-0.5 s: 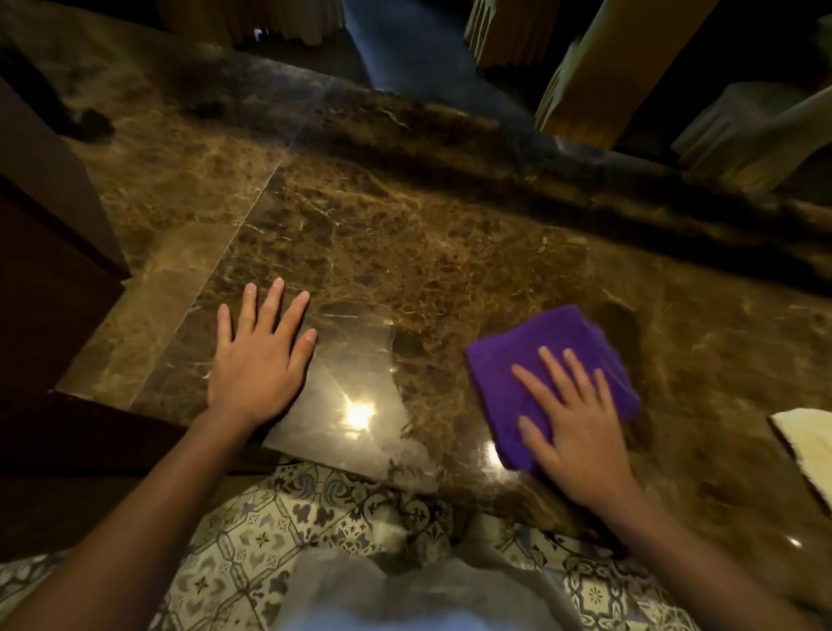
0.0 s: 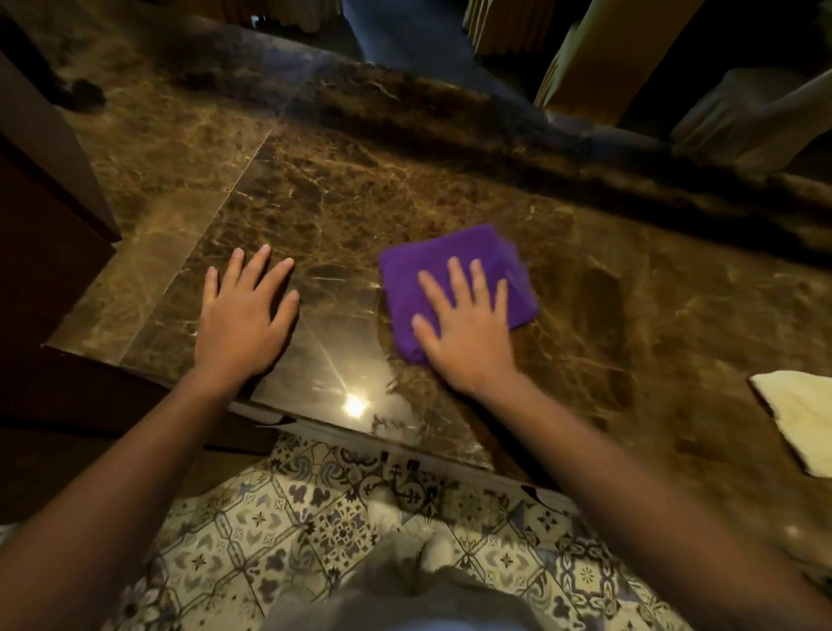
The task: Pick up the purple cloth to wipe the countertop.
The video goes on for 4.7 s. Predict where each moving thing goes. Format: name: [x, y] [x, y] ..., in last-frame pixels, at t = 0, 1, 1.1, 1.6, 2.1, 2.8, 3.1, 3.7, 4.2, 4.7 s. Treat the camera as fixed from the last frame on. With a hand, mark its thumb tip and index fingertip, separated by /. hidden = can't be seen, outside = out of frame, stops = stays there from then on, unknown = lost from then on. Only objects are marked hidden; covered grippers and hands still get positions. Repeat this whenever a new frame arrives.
purple cloth: [456, 289] [627, 394] [671, 344] [472, 186] [478, 412] [562, 412] [472, 421] [633, 473] [543, 525] outside
left hand: [291, 292]/[284, 261] [308, 336]/[283, 299] [310, 335]/[284, 298] [313, 333]/[287, 296] [300, 333]/[283, 297] [318, 349]/[290, 314] [315, 346]/[288, 313] [321, 357]/[290, 324] [443, 438]/[449, 399] outside/[632, 558]
right hand: [418, 323]/[427, 282] [590, 412]/[594, 371] [628, 352]/[640, 322] [439, 204]/[446, 180] [456, 452]/[445, 407] [485, 456]/[523, 386] [447, 497]/[441, 429] [578, 502]/[596, 453] [601, 506]/[555, 483] [756, 593]/[605, 515]

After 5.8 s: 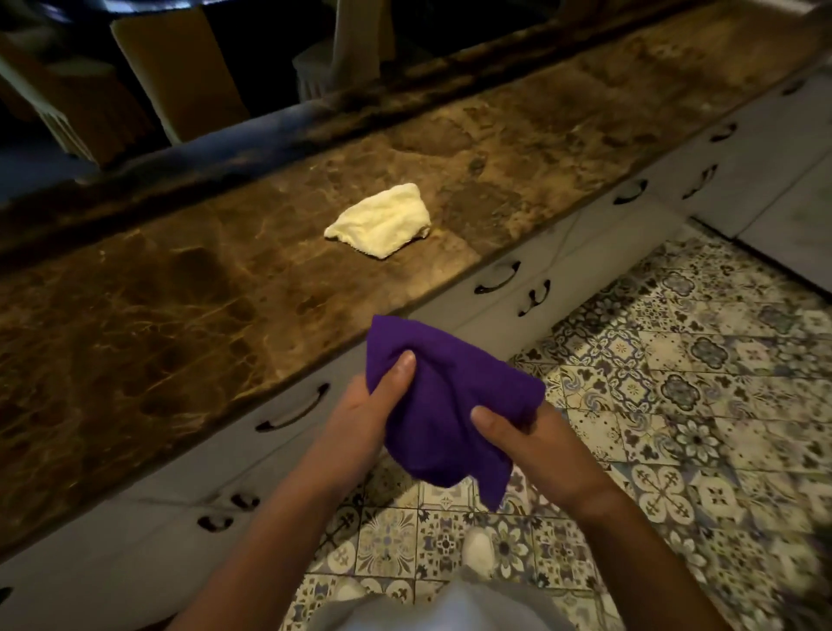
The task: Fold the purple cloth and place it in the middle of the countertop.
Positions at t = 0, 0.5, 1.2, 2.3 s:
purple cloth: [446, 405] [640, 293] [576, 159] [484, 183]
left hand: [417, 358]/[443, 362] [622, 279]/[602, 310] [548, 145]/[553, 163] [463, 171]/[444, 180]
right hand: [462, 408]/[462, 404] [682, 267]/[651, 268] [607, 146]/[598, 143] [492, 155]/[504, 162]

